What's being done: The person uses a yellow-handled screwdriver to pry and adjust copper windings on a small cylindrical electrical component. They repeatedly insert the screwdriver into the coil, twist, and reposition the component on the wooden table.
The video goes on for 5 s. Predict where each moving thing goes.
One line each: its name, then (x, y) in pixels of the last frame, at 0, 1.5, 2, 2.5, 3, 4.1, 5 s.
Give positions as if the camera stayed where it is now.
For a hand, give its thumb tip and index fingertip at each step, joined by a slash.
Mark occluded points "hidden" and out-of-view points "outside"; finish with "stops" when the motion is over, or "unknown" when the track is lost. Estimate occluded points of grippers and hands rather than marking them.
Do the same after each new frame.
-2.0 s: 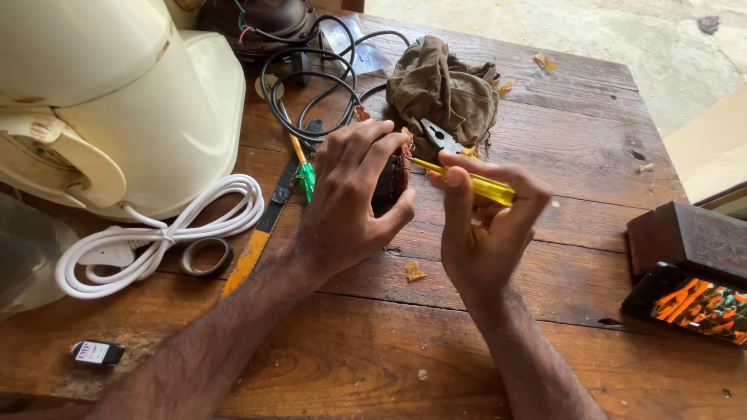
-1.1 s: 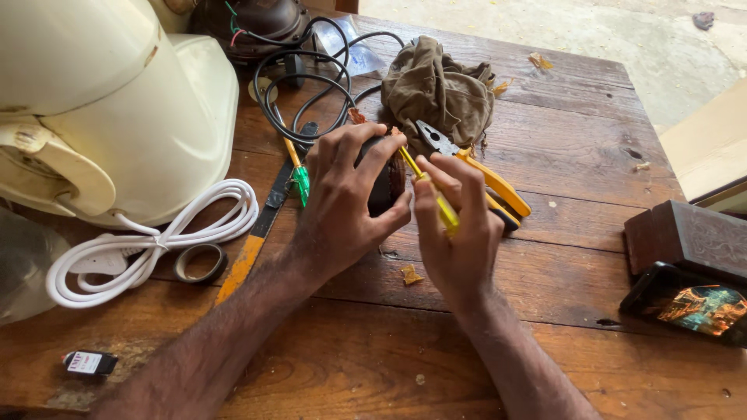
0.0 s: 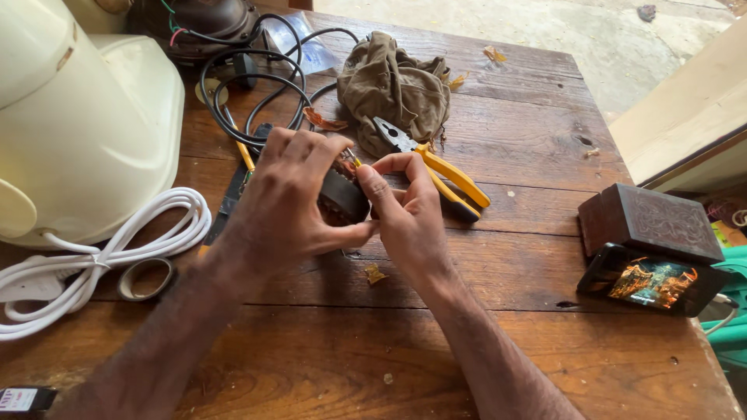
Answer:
yellow-handled screwdriver: (364, 170) (362, 178) (370, 188) (362, 166) (377, 187) stops
cylindrical motor stator with copper windings: (340, 194) (335, 195) (330, 193) (342, 192) (336, 192) (324, 190) (327, 192)
left hand: (369, 231)/(345, 143) (360, 181)/(337, 141) (354, 176)/(333, 136) (364, 177)/(340, 142) (355, 173)/(338, 140) (344, 175)/(327, 140) (347, 176)/(328, 141)
right hand: (367, 171)/(372, 168) (374, 177)/(382, 172) (365, 186)/(381, 164) (365, 198)/(363, 175) (371, 184)/(381, 161) (362, 187)/(367, 174) (364, 187)/(370, 175)

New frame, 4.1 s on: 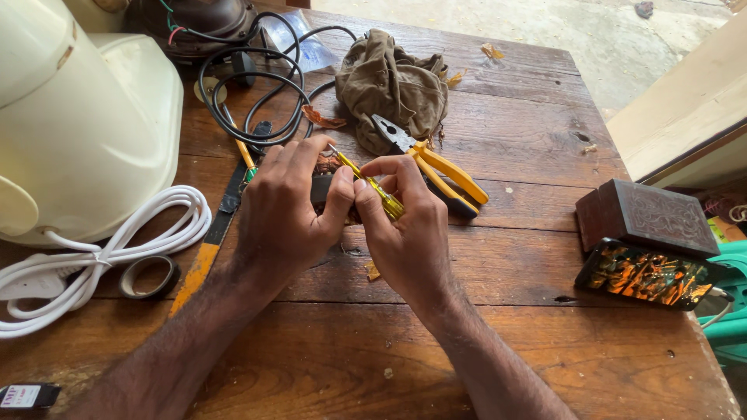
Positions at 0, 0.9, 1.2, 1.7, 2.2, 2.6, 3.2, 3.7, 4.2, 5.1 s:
yellow-handled screwdriver: (369, 183) (372, 186) (371, 186) (371, 185) (370, 185) (370, 185) (368, 187) (369, 187) (376, 188) (386, 179)
cylindrical motor stator with copper windings: (324, 187) (327, 188) (325, 188) (326, 189) (325, 188) (325, 188) (323, 191) (324, 190) (327, 189) (358, 185)
left hand: (344, 172)/(327, 138) (347, 173)/(328, 139) (346, 172)/(327, 139) (346, 173)/(327, 141) (346, 173)/(327, 139) (345, 173)/(326, 141) (343, 175)/(325, 142) (344, 176)/(326, 141) (346, 173)/(329, 141) (371, 166)/(349, 155)
right hand: (361, 183)/(366, 171) (363, 183)/(369, 172) (362, 184)/(368, 173) (362, 185)/(368, 173) (362, 184)/(368, 173) (361, 184)/(367, 173) (359, 186)/(365, 173) (361, 187)/(367, 174) (364, 183)/(364, 166) (388, 173)/(381, 165)

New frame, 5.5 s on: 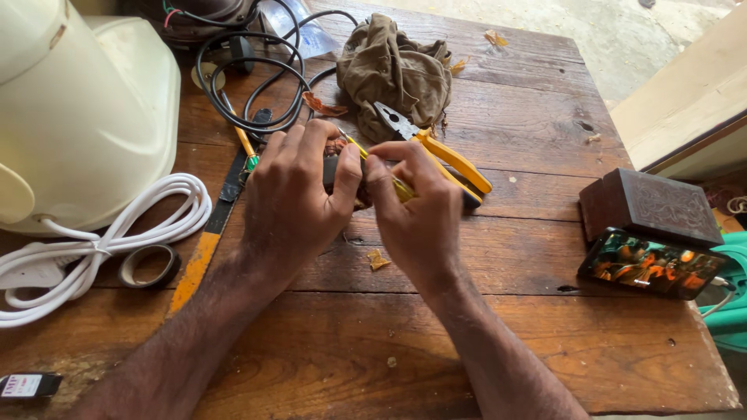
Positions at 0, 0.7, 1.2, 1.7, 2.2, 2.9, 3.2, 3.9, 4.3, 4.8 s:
right hand: (376, 157)/(376, 153) (380, 159)/(390, 143) (375, 165)/(382, 149) (371, 167)/(377, 150) stops

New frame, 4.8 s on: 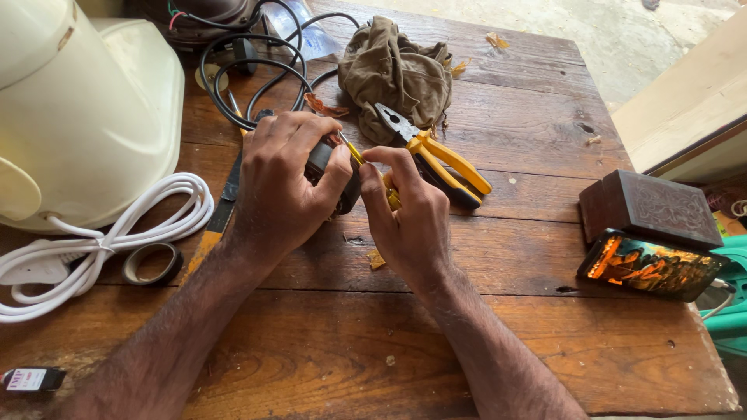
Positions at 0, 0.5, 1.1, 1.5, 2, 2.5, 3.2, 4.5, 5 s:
yellow-handled screwdriver: (373, 173) (373, 173) (372, 174) (372, 174) (373, 175) (391, 161) (405, 155) (396, 179) (392, 186)
left hand: (338, 152)/(332, 128) (339, 150)/(333, 127) (338, 152)/(332, 128) (337, 150)/(331, 128) (337, 152)/(331, 128) (356, 180)/(343, 138) (365, 184)/(334, 130) (365, 177)/(326, 116) (364, 174)/(328, 117)
right hand: (366, 168)/(370, 153) (365, 168)/(369, 153) (365, 170)/(369, 155) (364, 169)/(368, 155) (363, 169)/(369, 154) (384, 156)/(388, 146) (391, 149)/(399, 138) (384, 160)/(393, 151) (384, 168)/(374, 159)

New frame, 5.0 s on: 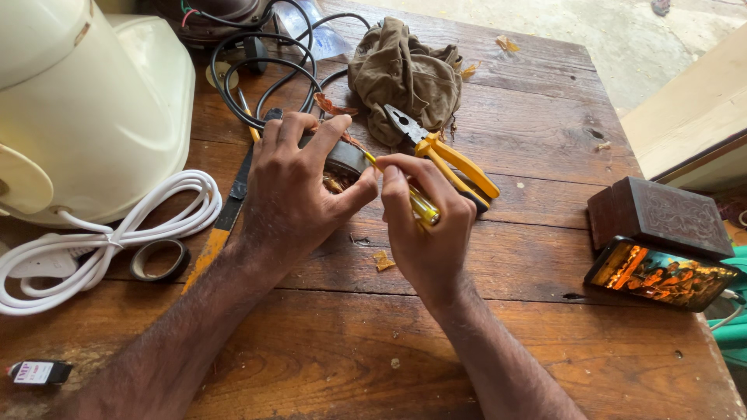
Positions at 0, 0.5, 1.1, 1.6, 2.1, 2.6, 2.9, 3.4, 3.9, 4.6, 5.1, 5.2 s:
yellow-handled screwdriver: (404, 189) (412, 183) (394, 181) (398, 187) (417, 175) (420, 162) (426, 160) (431, 184) (412, 199) (433, 196) stops
cylindrical motor stator with copper windings: (343, 163) (344, 163) (348, 171) (356, 178) (369, 184) (360, 186) (360, 185) (362, 185) (362, 187) (349, 193) stops
left hand: (375, 176)/(340, 119) (376, 177)/(339, 120) (380, 186)/(342, 124) (395, 202)/(354, 129) (401, 206)/(364, 131) (382, 213)/(371, 122) (379, 214)/(371, 131) (385, 215)/(371, 137) (388, 217)/(372, 142) (364, 225)/(359, 154) stops
right hand: (396, 171)/(387, 162) (405, 162)/(392, 154) (388, 162)/(379, 152) (383, 169)/(382, 151) (409, 153)/(407, 150) (430, 144)/(413, 164) (437, 140)/(425, 157) (443, 157)/(437, 182) (405, 177)/(407, 171) (444, 164)/(431, 177) (436, 174)/(428, 184) (440, 170)/(429, 182)

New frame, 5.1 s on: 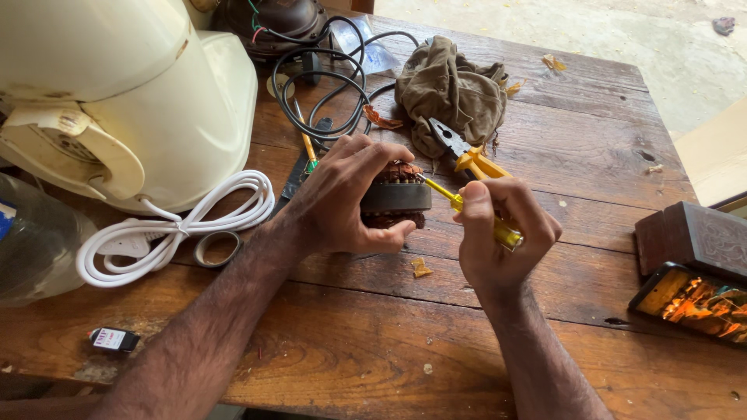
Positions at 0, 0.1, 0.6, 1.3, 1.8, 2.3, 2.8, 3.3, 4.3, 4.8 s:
yellow-handled screwdriver: (470, 209) (473, 208) (481, 201) (483, 191) (499, 195) (494, 199) (483, 199) stops
cylindrical motor stator with copper windings: (394, 196) (394, 196) (394, 196) (394, 203) (407, 206) (399, 198) (398, 190) (400, 186) (407, 195) (401, 194)
left hand: (409, 229)/(409, 158) (408, 228)/(408, 157) (409, 228)/(408, 159) (407, 233)/(403, 172) (421, 240)/(418, 198) (411, 226)/(402, 192) (414, 212)/(410, 203) (418, 206)/(415, 201) (420, 191)/(414, 185) (412, 223)/(411, 208)
right hand: (480, 183)/(471, 193) (484, 180)/(472, 191) (494, 172)/(480, 187) (500, 164)/(482, 181) (520, 159)/(495, 182) (510, 160)/(495, 191) (499, 160)/(484, 189) stops

